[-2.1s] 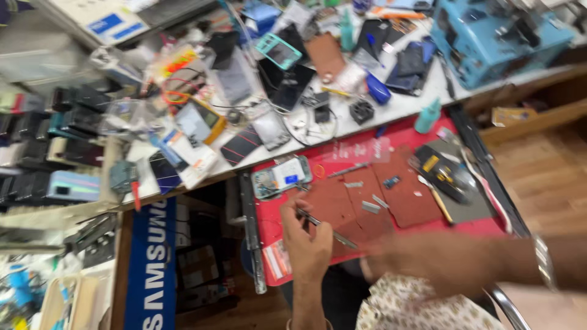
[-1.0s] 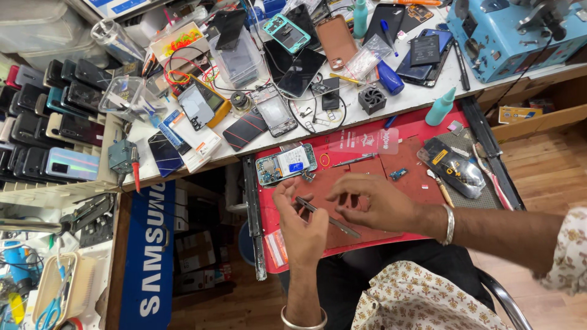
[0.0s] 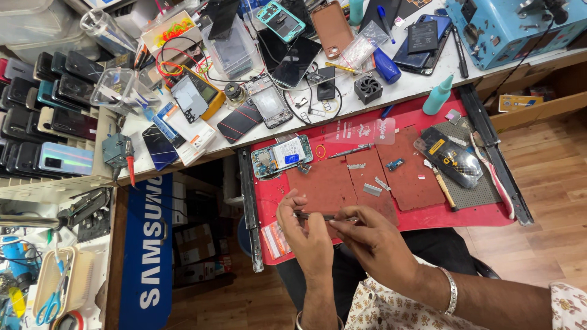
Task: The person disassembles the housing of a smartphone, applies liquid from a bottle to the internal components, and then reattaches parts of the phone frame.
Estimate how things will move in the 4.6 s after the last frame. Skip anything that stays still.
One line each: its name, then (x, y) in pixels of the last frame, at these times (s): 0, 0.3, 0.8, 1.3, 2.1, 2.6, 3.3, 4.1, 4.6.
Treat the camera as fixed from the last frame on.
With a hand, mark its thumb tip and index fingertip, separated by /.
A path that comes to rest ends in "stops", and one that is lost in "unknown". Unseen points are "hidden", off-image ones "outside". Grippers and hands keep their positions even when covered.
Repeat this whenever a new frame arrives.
grey smartphone: (326, 218) (324, 221) (322, 219) (323, 216) (322, 213) (331, 212) (344, 201) (347, 194) (347, 193)
left hand: (313, 216)/(303, 199) (310, 221)/(305, 204) (307, 223)/(300, 203) (316, 221)/(301, 195) (327, 221)/(296, 192) (337, 220)/(303, 189) (352, 215)/(338, 174) (364, 204)/(344, 166) (369, 205)/(357, 160)
right hand: (343, 238)/(331, 222) (345, 239)/(334, 223) (346, 234)/(337, 223) (344, 241)/(334, 224) (351, 231)/(340, 218) (376, 192)/(378, 188) (373, 195)/(378, 190) (365, 193)/(363, 183) (372, 191)/(372, 184)

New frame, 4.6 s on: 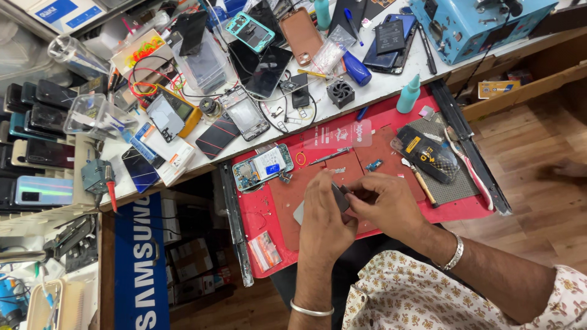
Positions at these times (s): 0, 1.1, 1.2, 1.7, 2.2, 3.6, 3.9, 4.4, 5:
grey smartphone: (324, 204) (323, 219) (322, 220) (320, 219) (320, 218) (319, 219) (319, 215) (332, 190) (324, 199)
small metal prying blade: (345, 191) (360, 197) (358, 197) (353, 194) (352, 193) (348, 194) (347, 189) (338, 176) (330, 183)
left hand: (349, 213)/(330, 170) (351, 218)/(339, 176) (349, 217)/(338, 177) (349, 219)/(339, 178) (349, 220)/(339, 178) (348, 218)/(336, 177) (344, 215)/(335, 172) (346, 203)/(320, 165) (340, 207)/(308, 177)
right hand: (350, 198)/(350, 190) (365, 201)/(366, 195) (363, 203)/(363, 196) (357, 199)/(358, 192) (355, 197)/(357, 191) (354, 194)/(353, 190) (349, 191)/(351, 194) (343, 179)/(345, 181) (336, 186)/(334, 183)

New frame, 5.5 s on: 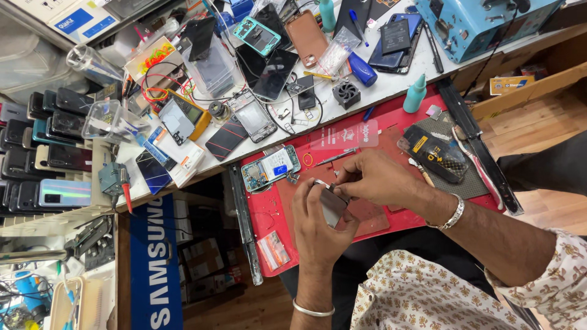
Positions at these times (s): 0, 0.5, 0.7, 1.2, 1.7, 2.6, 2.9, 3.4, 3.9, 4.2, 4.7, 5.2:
grey smartphone: (329, 204) (328, 205) (328, 204) (322, 204) (318, 207) (318, 209) (318, 210) (316, 213) stops
small metal prying blade: (332, 187) (331, 189) (329, 188) (325, 175) (335, 203) stops
left hand: (344, 212)/(319, 184) (342, 218)/(327, 184) (346, 213)/(328, 182) (341, 205)/(313, 178) (322, 190)/(302, 182) (314, 190)/(300, 187) (312, 193)/(304, 198) (302, 207)/(304, 194) (293, 215)/(314, 219) (293, 216)/(311, 226) stops
right hand: (339, 193)/(340, 190) (337, 193)/(337, 188) (335, 192)/(337, 189) (330, 181)/(331, 178) (341, 206)/(342, 203) stops

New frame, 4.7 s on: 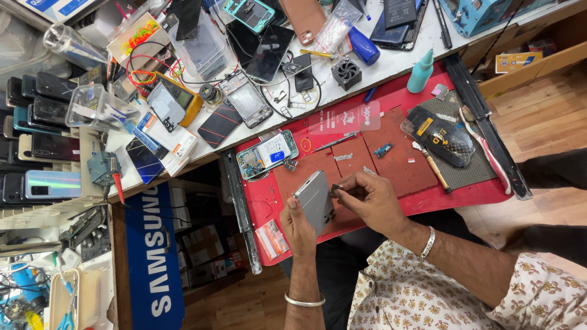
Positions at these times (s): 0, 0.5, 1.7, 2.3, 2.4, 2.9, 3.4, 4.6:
grey smartphone: (314, 202) (313, 202) (311, 194) (303, 194) (302, 194) (295, 198) stops
small metal prying blade: (334, 190) (332, 188) (330, 184) (317, 186) (316, 185) (302, 190) stops
left hand: (288, 202)/(308, 210) (286, 203)/(306, 213) (277, 192)/(302, 183) (261, 188)/(288, 183) (261, 185)/(286, 177) (296, 191)/(264, 177) (292, 193)/(266, 177) (290, 193)/(268, 179)
right hand: (340, 192)/(341, 191) (337, 192)/(339, 189) (338, 184)/(336, 180) (324, 188)/(324, 183) (322, 190)/(325, 184) (311, 195)/(311, 188) (309, 198)/(310, 189) (306, 202)/(308, 194)

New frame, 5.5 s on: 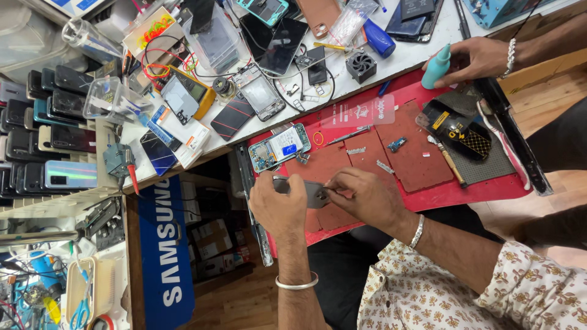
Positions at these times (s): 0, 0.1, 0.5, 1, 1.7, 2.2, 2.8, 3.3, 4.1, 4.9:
grey smartphone: (303, 192) (304, 193) (303, 193) (305, 196) (300, 197) (291, 202) (289, 201) (288, 201) (291, 199) (293, 195)
small metal prying blade: (325, 190) (325, 189) (325, 188) (324, 190) (323, 195) (318, 201) (314, 205) (313, 206) (325, 200) (329, 199)
left hand: (291, 177)/(280, 182) (292, 178)/(282, 182) (293, 178)/(285, 184) (293, 184)/(284, 187) (288, 192)/(283, 189) (289, 191)/(257, 180) (306, 209)/(257, 185) (308, 209)/(256, 185) (303, 198)/(252, 185) (309, 189)/(256, 180)
right hand: (327, 194)/(332, 187) (326, 191)/(330, 185) (326, 194)/(330, 187) (330, 189)/(329, 183) (327, 199)/(330, 195) (322, 210)/(327, 203) (319, 213)/(324, 205) (321, 212)/(323, 206) (335, 203)/(328, 197) (334, 208)/(335, 197)

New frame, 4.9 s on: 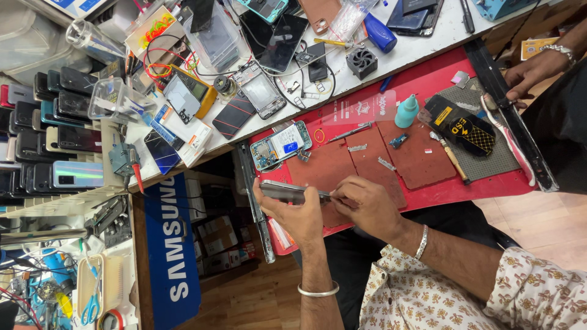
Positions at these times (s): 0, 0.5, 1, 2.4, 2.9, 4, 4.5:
small metal prying blade: (328, 196) (328, 197) (328, 199) (325, 203) (325, 202) (356, 185) (360, 184)
left hand: (308, 187)/(255, 179) (308, 190)/(257, 178) (309, 192)/(258, 177) (314, 200)/(251, 188) (313, 199)/(255, 185) (313, 199)/(262, 180) (312, 195)/(272, 184)
right hand: (333, 206)/(334, 194) (332, 203)/(342, 202) (331, 203)/(333, 196) (330, 210)/(335, 201) (330, 210)/(333, 202) (359, 190)/(360, 185) (390, 130)/(418, 93)

